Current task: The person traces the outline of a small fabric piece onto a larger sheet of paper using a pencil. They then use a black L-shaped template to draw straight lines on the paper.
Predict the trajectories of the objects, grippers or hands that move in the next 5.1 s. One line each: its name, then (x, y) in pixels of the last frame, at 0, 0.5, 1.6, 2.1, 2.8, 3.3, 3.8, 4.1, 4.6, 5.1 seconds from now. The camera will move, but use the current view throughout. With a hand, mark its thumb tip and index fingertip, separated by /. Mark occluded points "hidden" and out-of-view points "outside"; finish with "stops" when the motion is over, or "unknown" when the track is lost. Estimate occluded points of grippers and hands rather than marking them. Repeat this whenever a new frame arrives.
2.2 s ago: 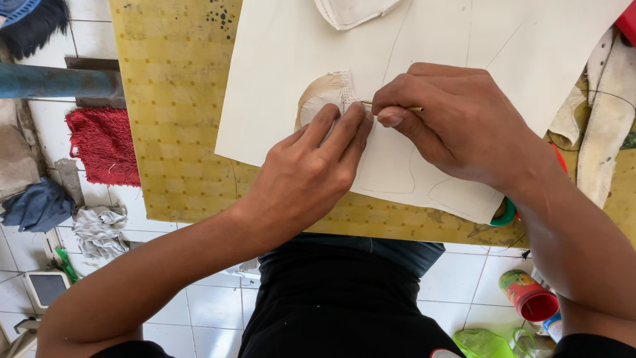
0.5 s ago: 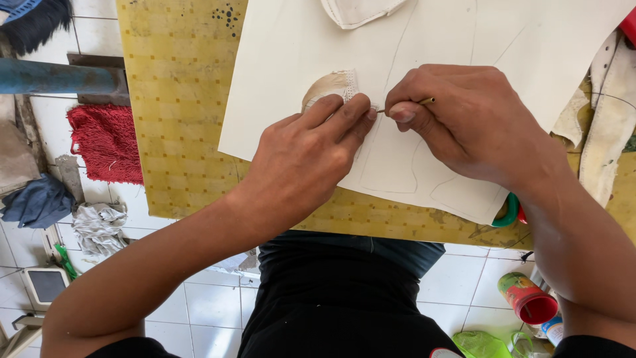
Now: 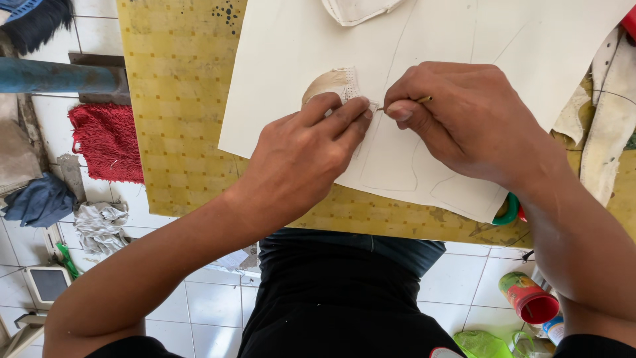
thin yellow pencil (pen refill): (405, 103) (397, 115) (389, 135) (391, 132) (400, 128) (381, 149) (382, 151) (386, 148) (380, 154) (374, 156)
left hand: (326, 133)/(362, 110) (337, 137)/(363, 113) (348, 139)/(360, 114) (346, 136)/(361, 117) (343, 140)/(366, 113) (347, 140)/(366, 117) (346, 139)/(367, 116) (334, 140)/(362, 115) (333, 138)/(365, 113) (332, 134)/(365, 113)
right hand: (395, 102)/(391, 107) (386, 116)/(382, 117) (376, 141)/(382, 141) (378, 138)/(382, 137) (390, 125)/(389, 134) (371, 156)/(374, 157) (374, 157)/(376, 160) (379, 151)/(381, 156) (371, 160)/(378, 160) (367, 164)/(376, 164)

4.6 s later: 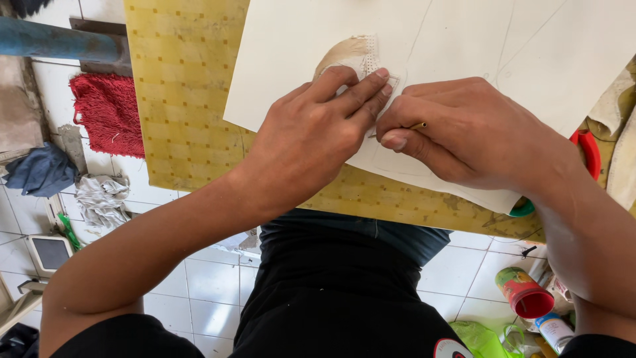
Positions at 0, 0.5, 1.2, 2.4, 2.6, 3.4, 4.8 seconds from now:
thin yellow pencil (pen refill): (399, 130) (392, 133) (393, 132) (430, 59) (428, 52) (420, 54) (420, 43)
left hand: (347, 112)/(385, 87) (347, 108)/(384, 86) (350, 104)/(382, 85) (348, 99)/(377, 83) (342, 105)/(379, 83) (341, 102)/(379, 78) (346, 98)/(378, 78)
right hand: (390, 136)/(395, 138) (385, 140)/(393, 142) (385, 138)/(393, 144) (424, 55)/(410, 69) (436, 48)/(408, 56) (419, 52)/(402, 57) (421, 39)/(404, 48)

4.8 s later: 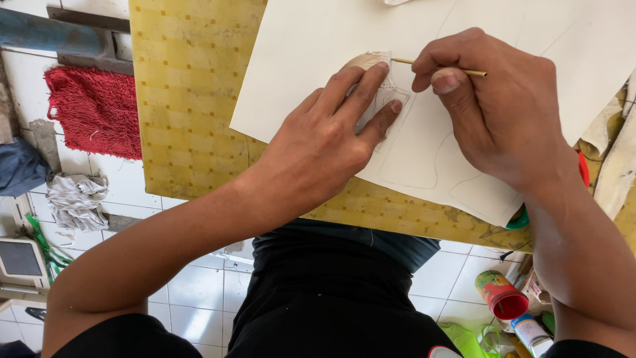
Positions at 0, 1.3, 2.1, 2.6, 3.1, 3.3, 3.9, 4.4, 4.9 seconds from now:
thin yellow pencil (pen refill): (439, 67) (407, 91) (404, 97) (406, 100) (405, 100) (405, 99) (407, 101) (407, 102) (460, 96)
small white and tan fabric piece: (370, 87) (369, 98) (367, 120) (371, 107) (375, 99) (374, 98) (380, 98) stops
left hand: (359, 113)/(392, 95) (342, 114)/(374, 106) (361, 115)/(349, 119) (363, 106)/(352, 114) (349, 101)/(370, 101) (367, 110)/(378, 99) (346, 124)/(356, 135) (332, 124)/(372, 142) (331, 121)/(341, 141)
right hand: (443, 63)/(421, 69) (408, 81)/(395, 98) (359, 126)/(393, 109) (363, 124)/(398, 109) (356, 134)/(403, 113) (356, 132)/(404, 113) (357, 126)/(398, 104) (357, 122)/(399, 103) (460, 127)/(466, 99)

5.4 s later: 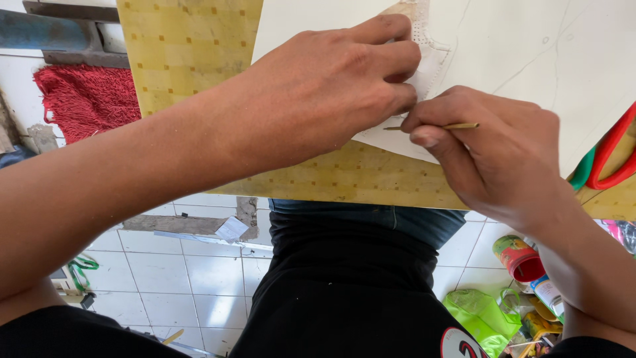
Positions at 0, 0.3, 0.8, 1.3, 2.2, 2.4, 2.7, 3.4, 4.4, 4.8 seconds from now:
thin yellow pencil (pen refill): (432, 126) (423, 127) (405, 139) (406, 135) (430, 124) (439, 121) (443, 120) (461, 83) (472, 93) (470, 96)
small white and tan fabric piece: (417, 56) (416, 55) (416, 54) (416, 54) (416, 53) (418, 53) (418, 53) (400, 47) (404, 44) (404, 43)
left hand: (378, 97)/(374, 113) (379, 94)/(365, 112) (383, 102)/(365, 117) (376, 97)/(361, 118) (373, 97)/(363, 114) (370, 96)/(360, 112) (375, 99)/(363, 110) (374, 100)/(378, 110) (387, 91)/(400, 87) (390, 90)/(401, 83)
right hand: (422, 120)/(415, 122) (412, 122)/(408, 124) (394, 138)/(394, 137) (397, 135)/(395, 131) (417, 119)/(416, 120) (425, 114)/(424, 116) (431, 111)/(428, 115) (440, 82)/(437, 49) (457, 79)/(449, 44) (452, 80)/(446, 44)

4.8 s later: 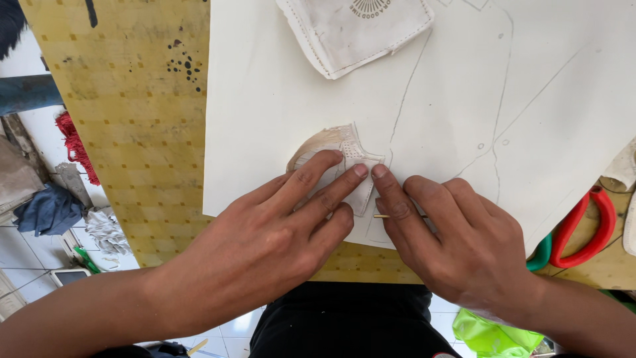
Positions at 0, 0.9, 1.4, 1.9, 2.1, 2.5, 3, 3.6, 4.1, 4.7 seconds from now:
thin yellow pencil (pen refill): (402, 217) (401, 215) (400, 215) (399, 219) (401, 217) (404, 216) (403, 216) (404, 219) (519, 179) (388, 129)
left hand: (323, 216)/(335, 207) (322, 208)/(332, 206) (332, 202)/(360, 164) (320, 198)/(356, 152) (315, 198)/(354, 153) (329, 195)/(360, 157) (324, 192)/(358, 156) (325, 200)/(360, 153) (337, 196)/(349, 155) (340, 201)/(352, 151)
right hand: (388, 195)/(376, 167) (381, 197)/(378, 162) (387, 198)/(377, 162) (387, 200)/(378, 163) (380, 202)/(377, 164) (382, 197)/(376, 161) (380, 196)/(376, 162) (381, 194)/(377, 161) (563, 159)/(480, 147) (364, 119)/(370, 124)

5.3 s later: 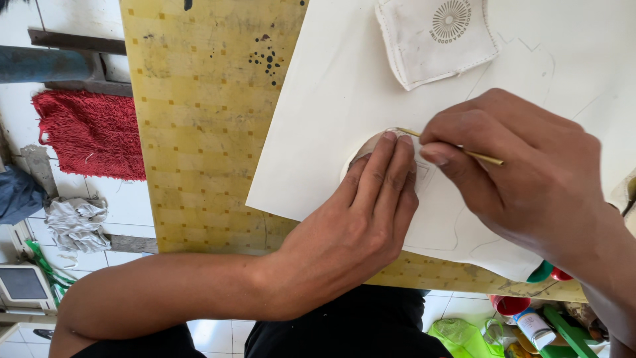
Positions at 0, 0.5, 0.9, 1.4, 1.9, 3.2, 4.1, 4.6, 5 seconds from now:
thin yellow pencil (pen refill): (450, 145) (465, 143) (471, 143) (518, 149) (531, 160) (497, 181) (556, 177) (472, 178) (389, 162)
small white and tan fabric piece: (391, 167) (393, 166) (395, 165) (394, 166) (390, 173) (381, 198) (396, 173) (396, 168) (386, 175)
left hand: (403, 202)/(410, 159) (403, 202)/(412, 160) (404, 201)/(412, 161) (404, 203)/(414, 158) (406, 202)/(407, 170) (351, 175)/(372, 185) (382, 196)/(382, 188) (385, 200)/(379, 203) (385, 199)/(376, 197)
right hand: (430, 135)/(432, 141) (447, 131)/(445, 139) (453, 128)/(452, 140) (497, 140)/(482, 145) (522, 157)/(485, 150) (424, 207)/(430, 210) (499, 198)/(463, 184) (477, 176)/(437, 158) (382, 160)/(386, 157)

